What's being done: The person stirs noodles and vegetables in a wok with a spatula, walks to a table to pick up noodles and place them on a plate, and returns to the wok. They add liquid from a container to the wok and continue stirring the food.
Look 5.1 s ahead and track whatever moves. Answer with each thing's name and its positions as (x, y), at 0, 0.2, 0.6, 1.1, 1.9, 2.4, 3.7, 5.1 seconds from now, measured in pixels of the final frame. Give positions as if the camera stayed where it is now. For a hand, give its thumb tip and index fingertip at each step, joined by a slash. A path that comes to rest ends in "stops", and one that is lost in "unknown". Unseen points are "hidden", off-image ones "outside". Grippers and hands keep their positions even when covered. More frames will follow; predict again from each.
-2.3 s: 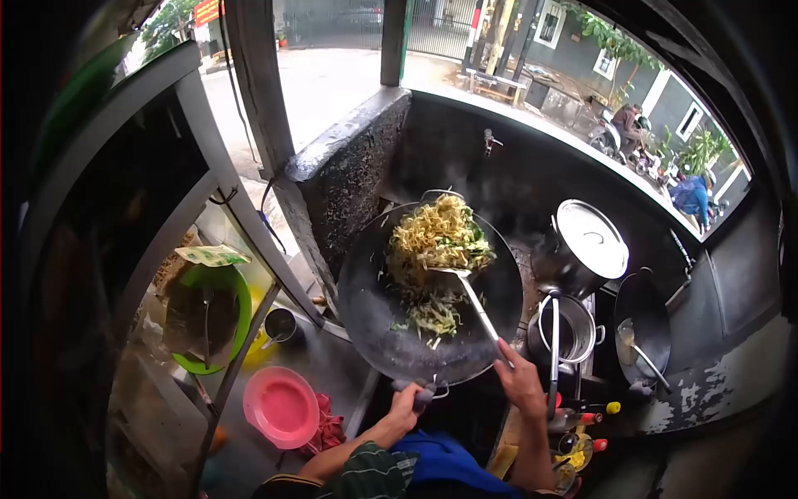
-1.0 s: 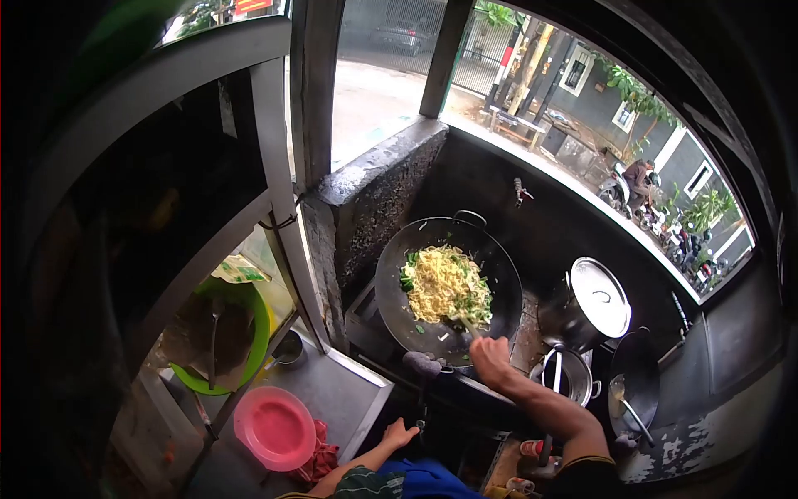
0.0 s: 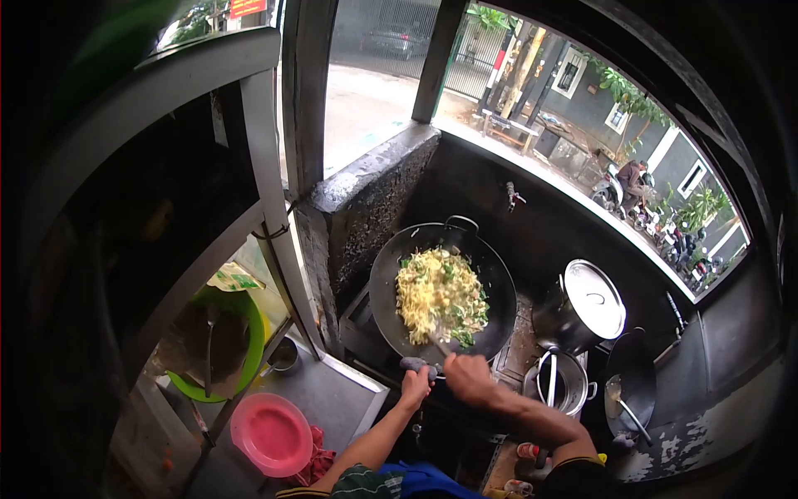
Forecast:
metal spatula: (444, 349) (474, 309) (458, 312) (478, 350) (464, 333) (471, 311) (461, 356) hidden
grey pot-holder cloth: (418, 367) (408, 361) (405, 359) (372, 413) (365, 418) (370, 417) (382, 427) (341, 431)
left hand: (428, 364)/(433, 377) (415, 361)/(419, 377) (411, 357)/(416, 374) (376, 414)/(382, 418) (368, 424)/(372, 419) (373, 424)/(375, 418) (386, 435)/(389, 426) (353, 432)/(358, 425)
right hand: (455, 360)/(455, 353) (479, 330)/(479, 329) (467, 334)/(469, 331) (486, 367)/(488, 366) (472, 353)/(470, 346) (485, 328)/(487, 327) (469, 402)/(471, 398) (427, 298)/(422, 289)

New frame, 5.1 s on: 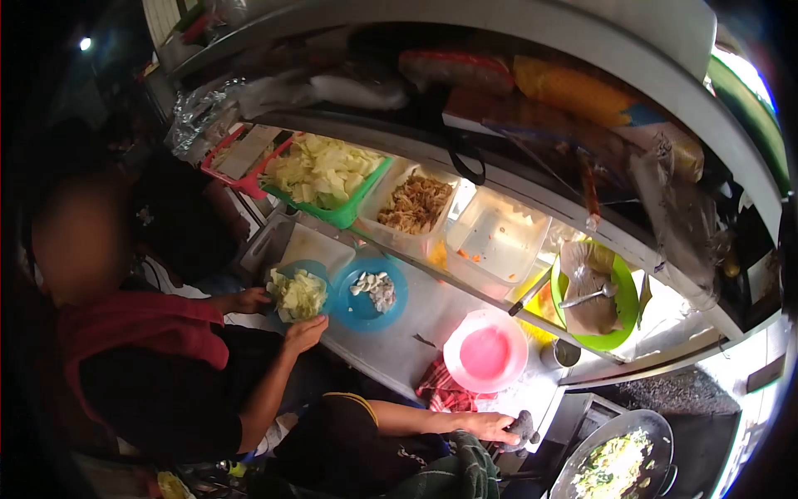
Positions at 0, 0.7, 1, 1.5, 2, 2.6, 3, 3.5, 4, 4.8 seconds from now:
black wok: (616, 462) (616, 462) (616, 462) (614, 488) (597, 497) (587, 497) (586, 497) (594, 493) (605, 484) (603, 482)
grey pot-holder cloth: (521, 430) (538, 446) (520, 459) (551, 470) (534, 491) (522, 492) (523, 493) (545, 478) stops
left hand: (522, 441)/(521, 441) (530, 460)/(544, 452) (518, 470)/(528, 468) (555, 476)/(542, 476) (546, 498)/(539, 498) (525, 497)/(522, 498) (527, 498)/outside (552, 485)/(546, 486) (561, 487)/(541, 489) (476, 479)/(478, 474)
right hand: (638, 471)/(643, 464) (642, 477)/(642, 474) outside outside outside outside outside outside outside (514, 463)/(527, 461)

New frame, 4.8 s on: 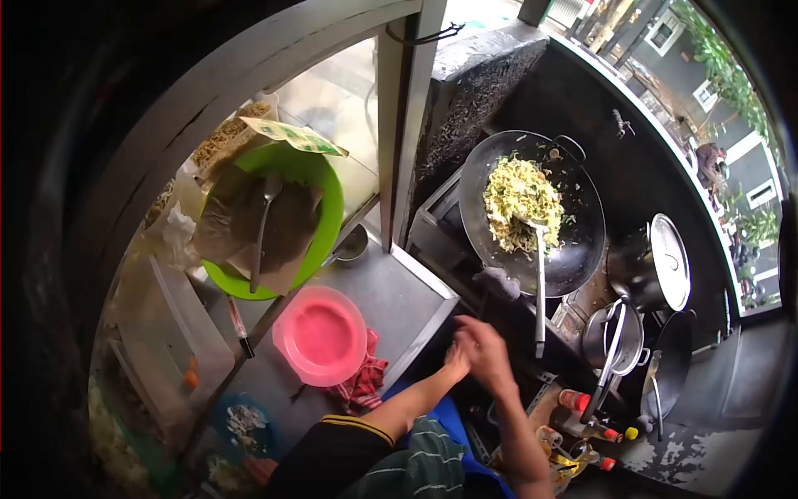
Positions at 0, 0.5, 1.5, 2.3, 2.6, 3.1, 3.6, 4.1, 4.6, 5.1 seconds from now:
pink plastic plate: (320, 336) (377, 338) (555, 489) outside outside outside hidden hidden hidden hidden
left hand: (474, 350)/(469, 346) (484, 360)/(478, 342) (559, 474)/(559, 463) outside outside outside unknown
right hand: (459, 338)/(463, 319) (431, 360)/(430, 350) outside outside outside outside outside outside outside unknown

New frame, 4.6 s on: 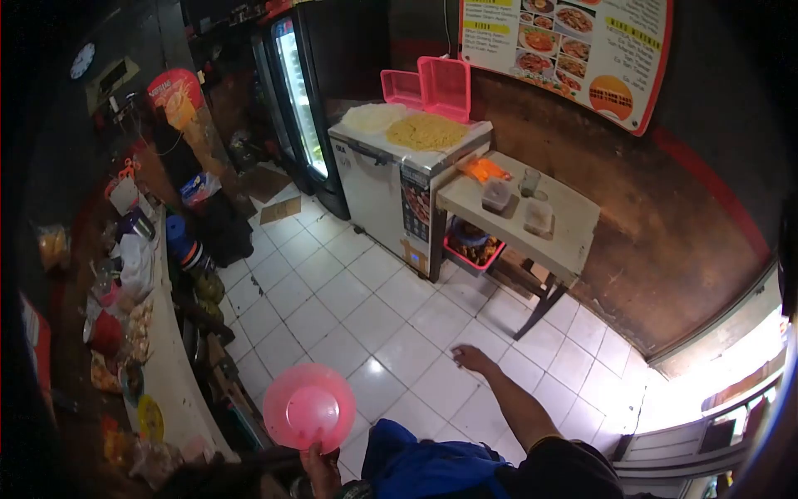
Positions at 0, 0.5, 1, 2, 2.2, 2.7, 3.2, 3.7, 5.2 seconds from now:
pink plastic plate: (309, 408) (293, 209) (319, 150) (362, 112) stops
metal fork: hidden hidden hidden hidden (435, 118) (432, 125) (440, 110) (437, 100) (450, 113)
bunch of yellow noodles: (426, 131) (426, 131) (426, 131) (426, 131) (419, 125) (423, 132) (415, 117) (414, 110) (420, 122)
left hand: (318, 440)/(314, 428) (289, 227)/(287, 224) (315, 158)/(311, 159) (350, 116)/(353, 117) stops
right hand: (454, 356)/(453, 353) (397, 200)/(397, 206) (407, 121)/(411, 122) (438, 125)/(441, 126) (437, 116)/(440, 119) (435, 124)/(437, 125) (441, 111)/(444, 112) (437, 99)/(441, 101) (455, 112)/(457, 115)

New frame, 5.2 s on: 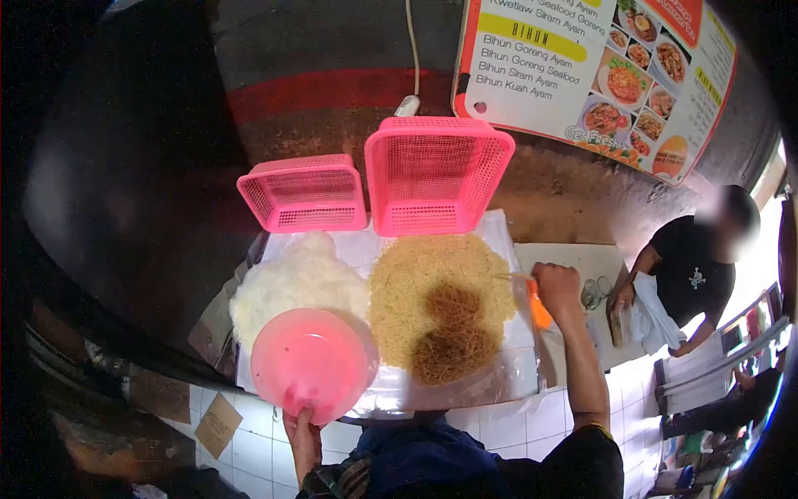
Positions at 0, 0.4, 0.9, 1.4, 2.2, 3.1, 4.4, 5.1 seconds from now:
pink plastic plate: (311, 366) (292, 371) (287, 376) (296, 374) (279, 376) (282, 369) (296, 362) (307, 358)
metal fork: (517, 276) hidden hidden hidden (475, 230) (487, 242) hidden (486, 278)
bunch of yellow noodles: (443, 304) (435, 308) (436, 308) (434, 308) (435, 287) (440, 284) (433, 295) (438, 301)
left hand: (309, 404)/(296, 387) (294, 408)/(279, 392) (293, 413)/(279, 397) (295, 410)/(281, 391) (283, 414)/(271, 397) (284, 404)/(275, 388) (295, 398)/(284, 381) (305, 399)/(294, 379)
right hand: (540, 280)/(538, 279) (471, 314)/(470, 313) (451, 276)/(457, 276) (505, 239)/(502, 233) (475, 234)/(479, 227) (493, 244)/(496, 242) (498, 317)/(500, 316) (492, 273)/(494, 273)

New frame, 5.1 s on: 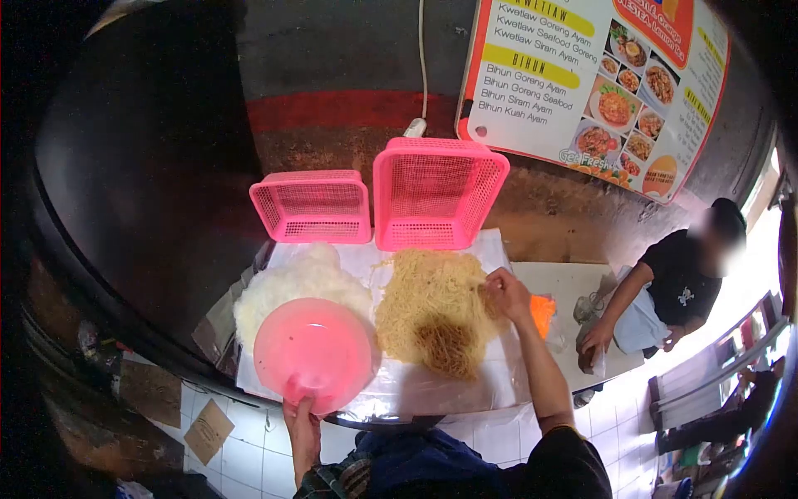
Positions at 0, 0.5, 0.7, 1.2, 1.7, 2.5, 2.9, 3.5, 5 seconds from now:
pink plastic plate: (313, 356) (313, 361) (316, 360) (320, 353) (321, 354) (299, 364) (302, 364) (314, 336) (406, 315)
metal fork: (483, 288) (507, 289) (516, 289) (500, 242) (492, 285) hidden hidden (527, 164) (450, 238)
bunch of yellow noodles: (438, 309) (439, 311) (443, 312) (444, 302) (437, 311) (430, 316) (430, 316) (480, 193) (425, 309)
left hand: (309, 394)/(298, 376) (309, 396)/(297, 379) (314, 397)/(302, 381) (317, 392)/(307, 372) (316, 391)/(308, 372) (301, 404)/(294, 378) (307, 403)/(297, 382) (312, 373)/(300, 355) (383, 346)/(376, 322)
right hand: (488, 283)/(491, 284) (506, 302)/(506, 300) (528, 285)/(531, 284) (505, 246)/(505, 244) (506, 273)/(505, 271) (459, 291)/(461, 287) (475, 283)/(473, 278) (538, 159)/(538, 161) (493, 220)/(482, 217)

